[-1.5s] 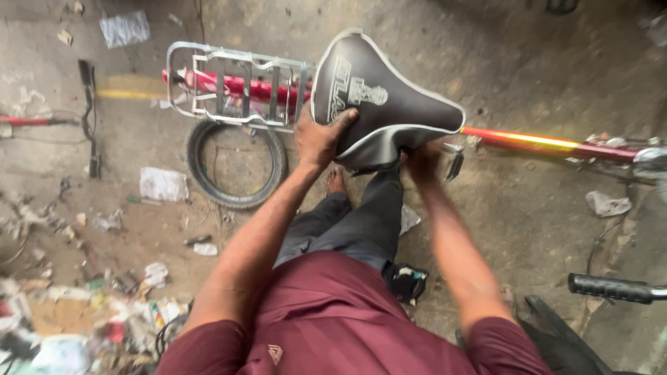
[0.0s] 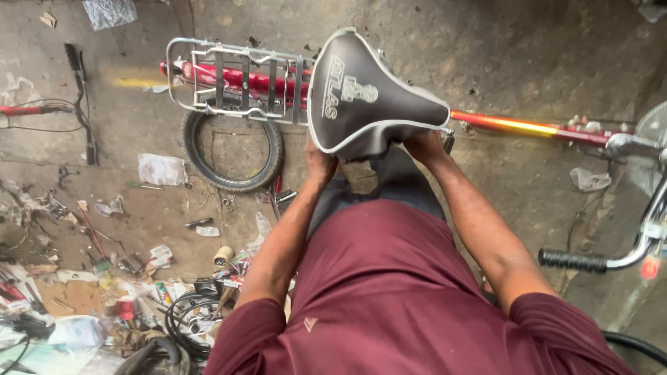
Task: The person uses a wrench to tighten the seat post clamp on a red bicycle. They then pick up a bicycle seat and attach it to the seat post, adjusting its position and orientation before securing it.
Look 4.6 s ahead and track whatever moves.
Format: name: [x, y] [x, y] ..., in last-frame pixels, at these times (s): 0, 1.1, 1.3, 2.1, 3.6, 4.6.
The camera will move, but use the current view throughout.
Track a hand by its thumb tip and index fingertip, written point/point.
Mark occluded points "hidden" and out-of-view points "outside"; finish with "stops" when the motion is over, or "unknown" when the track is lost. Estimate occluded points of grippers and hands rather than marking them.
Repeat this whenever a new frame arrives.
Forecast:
grey Atlas seat cover: [367, 96] [350, 106] [349, 97] [363, 102] [373, 91] [375, 86]
left hand: [337, 142]/[331, 126] [363, 148]/[346, 127] [362, 148]/[343, 125] [364, 148]/[338, 128] [361, 92]/[323, 72] [350, 87]/[315, 60]
right hand: [397, 132]/[398, 125] [423, 126]/[424, 118] [493, 84]/[488, 87] [416, 96]/[416, 95] [484, 114]/[449, 101] [431, 123]/[444, 101]

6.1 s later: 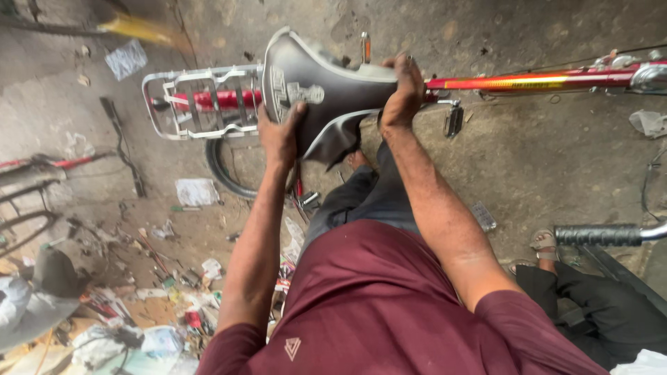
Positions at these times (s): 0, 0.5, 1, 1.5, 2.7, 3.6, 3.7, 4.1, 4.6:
grey Atlas seat cover: [323, 99] [323, 97] [320, 105] [336, 88] [357, 107] [374, 75] [374, 83] [353, 93] [362, 82]
left hand: [304, 106]/[281, 98] [303, 106]/[279, 102] [300, 111]/[270, 106] [278, 99]/[289, 89] [292, 87]/[312, 86] [362, 139]/[349, 124] [362, 144]/[339, 129] [339, 138]/[340, 124] [354, 136]/[345, 125]
right hand: [410, 59]/[389, 66] [367, 129]/[363, 121] [365, 134]/[364, 129] [376, 115]/[387, 101] [386, 117]/[383, 104] [385, 134]/[389, 126] [390, 128]/[394, 119] [391, 121]/[388, 105] [429, 101]/[429, 94]

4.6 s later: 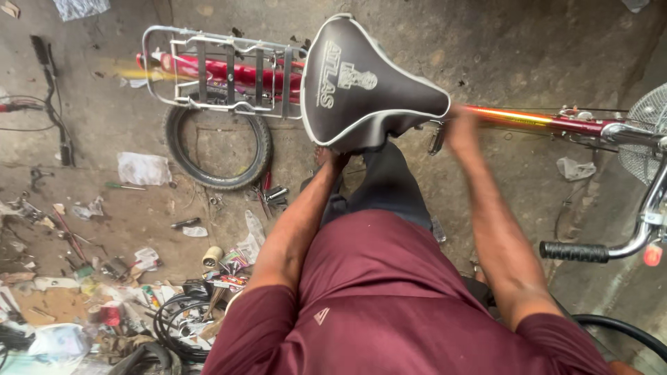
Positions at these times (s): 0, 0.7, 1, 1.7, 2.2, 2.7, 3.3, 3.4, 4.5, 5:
grey Atlas seat cover: [363, 83] [350, 90] [355, 98] [346, 83] [364, 102] [389, 73] [402, 62] [400, 63] [365, 61] [374, 63]
left hand: [349, 134]/[338, 123] [351, 132]/[344, 125] [352, 129]/[347, 123] [324, 155]/[310, 151] [302, 170]/[278, 158] [392, 112]/[380, 89] [374, 73]/[373, 66] [365, 61]/[365, 55] [352, 89]/[316, 34] [354, 100]/[339, 50]
right hand: [441, 107]/[440, 101] [406, 65]/[405, 60] [351, 160]/[352, 119] [364, 85]/[369, 76] [345, 101]/[349, 88] [431, 100]/[454, 84] [447, 48]/[446, 52] [442, 46]/[441, 53] [407, 54]/[403, 34] [426, 67]/[434, 45]

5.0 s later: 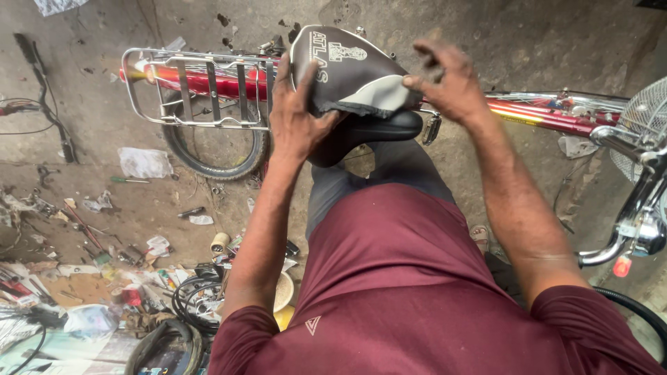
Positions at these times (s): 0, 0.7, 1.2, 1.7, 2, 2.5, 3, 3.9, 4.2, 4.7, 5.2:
grey Atlas seat cover: [352, 73] [358, 90] [355, 96] stops
black bicycle saddle: [354, 132] [354, 132] [354, 132] [347, 130] [346, 131] [346, 139] [348, 125] [359, 147] [354, 139] [356, 131] [364, 123]
left hand: [334, 110]/[314, 62] [367, 151]/[367, 138] [301, 156]/[291, 142] [304, 144]/[301, 135] [306, 148]/[300, 143] [321, 157]/[308, 142] [356, 130]/[325, 114] [368, 144]/[343, 127] [373, 141]/[346, 117] [360, 145]/[338, 127] [367, 137]/[347, 128]
right hand: [407, 76]/[417, 50] [436, 96]/[430, 89] [371, 119]/[377, 108] [363, 146]/[363, 133] [376, 140]/[376, 130] [374, 116]/[379, 107] [388, 145]/[388, 135] [380, 143]/[380, 133] [416, 152]/[416, 148] [413, 149]/[415, 146] [419, 143]/[421, 134]

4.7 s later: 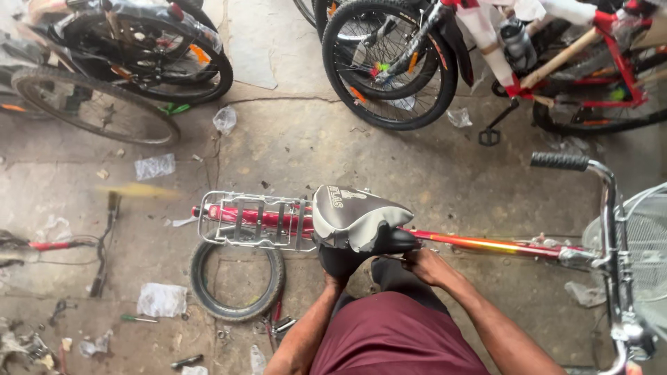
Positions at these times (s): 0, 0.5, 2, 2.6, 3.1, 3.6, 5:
metal wrench: [394, 258] hidden [408, 256] hidden hidden [403, 256] [409, 254]
right hand: [405, 266]/[407, 264] [410, 261]/[411, 256] [420, 260]/[418, 258] [420, 260]/[418, 256] [385, 264]/[384, 257] [413, 259]/[417, 254] [424, 261]/[428, 256]

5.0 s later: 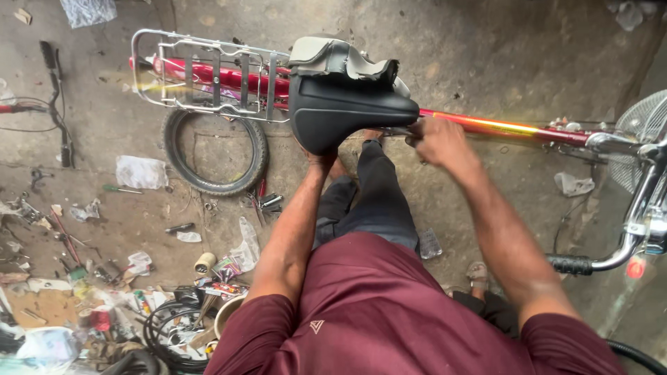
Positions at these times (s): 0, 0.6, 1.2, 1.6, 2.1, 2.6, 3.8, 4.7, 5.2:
black bicycle saddle: [342, 109] [346, 109] [350, 117] [350, 114] [341, 118] [342, 118] [353, 115] [352, 105] [359, 115]
metal wrench: [398, 131] [405, 130] [405, 138] [405, 143] hidden hidden hidden [406, 124] hidden
left hand: [337, 133]/[332, 120] [345, 133]/[333, 116] [344, 132]/[332, 118] [345, 131]/[333, 118] [347, 138]/[339, 126] [349, 139]/[340, 128] [350, 135]/[342, 128] [348, 123]/[337, 115] [359, 126]/[341, 112]
right hand: [415, 140]/[420, 134] [420, 134]/[416, 129] [383, 137]/[383, 131] [422, 154]/[426, 151] [396, 132]/[395, 123] [373, 136]/[374, 124] [374, 122]/[375, 110] [422, 130]/[417, 121] [403, 117]/[400, 110]

